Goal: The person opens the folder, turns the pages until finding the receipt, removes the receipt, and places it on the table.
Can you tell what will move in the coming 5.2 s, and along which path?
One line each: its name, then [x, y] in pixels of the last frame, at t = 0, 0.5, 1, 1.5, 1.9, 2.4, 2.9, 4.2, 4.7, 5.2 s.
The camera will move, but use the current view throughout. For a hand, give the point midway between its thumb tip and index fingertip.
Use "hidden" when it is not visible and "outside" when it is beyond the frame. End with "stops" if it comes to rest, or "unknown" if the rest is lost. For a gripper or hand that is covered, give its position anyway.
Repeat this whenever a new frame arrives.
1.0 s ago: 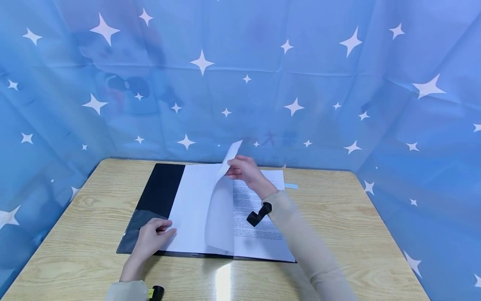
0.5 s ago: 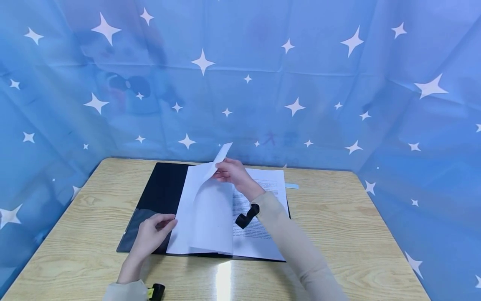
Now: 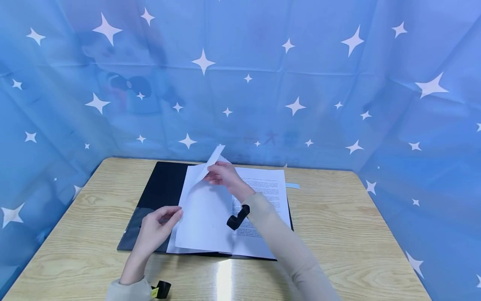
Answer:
left hand: [187, 212] [188, 220] [186, 220] [182, 220] [179, 221] [179, 224] [178, 227] [182, 223] [185, 227] [185, 227]
right hand: [213, 169] [209, 170] [209, 170] [213, 169] [224, 170] [241, 171] [264, 172] [290, 167] stops

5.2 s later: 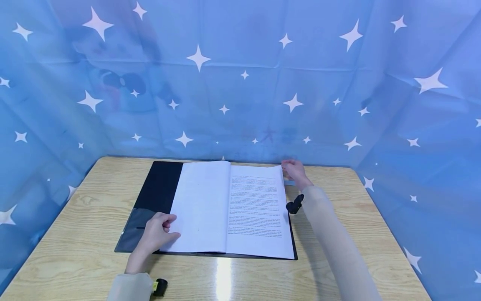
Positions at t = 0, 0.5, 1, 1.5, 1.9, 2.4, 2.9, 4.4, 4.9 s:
white printed page: [258, 209] [258, 208] [259, 207] [258, 206] [258, 206] [257, 205] [253, 203] [216, 202] [208, 203]
right hand: [289, 163] [286, 165] [286, 169] [284, 172] [282, 172] [282, 177] [272, 173] [228, 163] [217, 166]

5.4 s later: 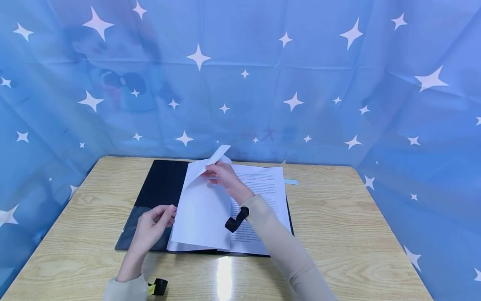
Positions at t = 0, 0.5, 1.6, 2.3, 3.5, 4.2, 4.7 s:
left hand: [180, 210] [184, 220] [176, 224] [177, 227] [179, 225] [182, 231] [182, 231]
right hand: [210, 168] [207, 169] [225, 170] [251, 167] [288, 166] stops

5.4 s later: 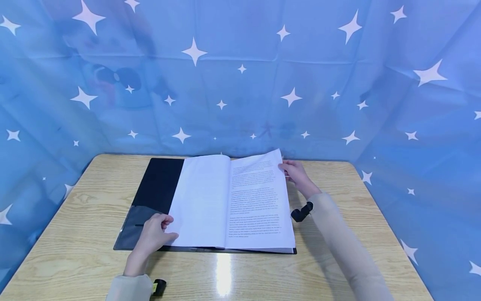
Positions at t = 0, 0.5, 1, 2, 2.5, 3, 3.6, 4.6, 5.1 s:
white printed page: [259, 201] [258, 200] [257, 198] [248, 193] [240, 191] [227, 190] [212, 197] [203, 201] [202, 201]
left hand: [180, 230] [180, 230] [180, 230] [179, 230] [179, 230] [179, 230] [181, 228] [186, 216] [182, 223]
right hand: [285, 164] [282, 168] [279, 171] [260, 165] [250, 163] [234, 161] [216, 163] [199, 173] [197, 174]

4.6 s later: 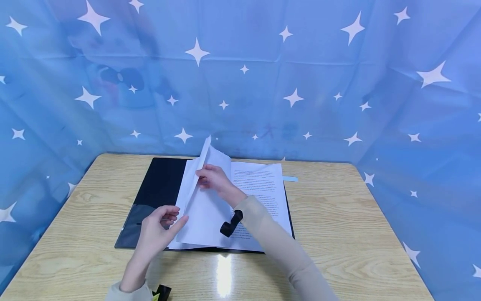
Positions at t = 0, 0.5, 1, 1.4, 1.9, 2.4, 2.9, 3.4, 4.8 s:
left hand: [188, 216] [184, 223] [181, 222] [178, 222] [176, 223] [176, 225] [176, 227] [175, 223] [181, 228]
right hand: [201, 173] [199, 174] [197, 174] [202, 173] [213, 173] [226, 172] [239, 172] [253, 171] [290, 160]

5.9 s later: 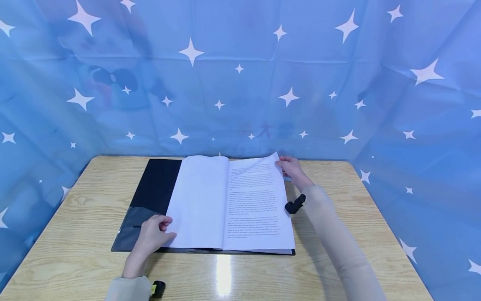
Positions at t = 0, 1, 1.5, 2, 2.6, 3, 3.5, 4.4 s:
white printed page: [256, 202] [256, 199] [255, 197] [251, 196] [243, 194] [236, 193] [227, 192] [210, 199]
right hand: [284, 160] [281, 165] [275, 166] [269, 167] [259, 166] [246, 162] [234, 161] [213, 165]

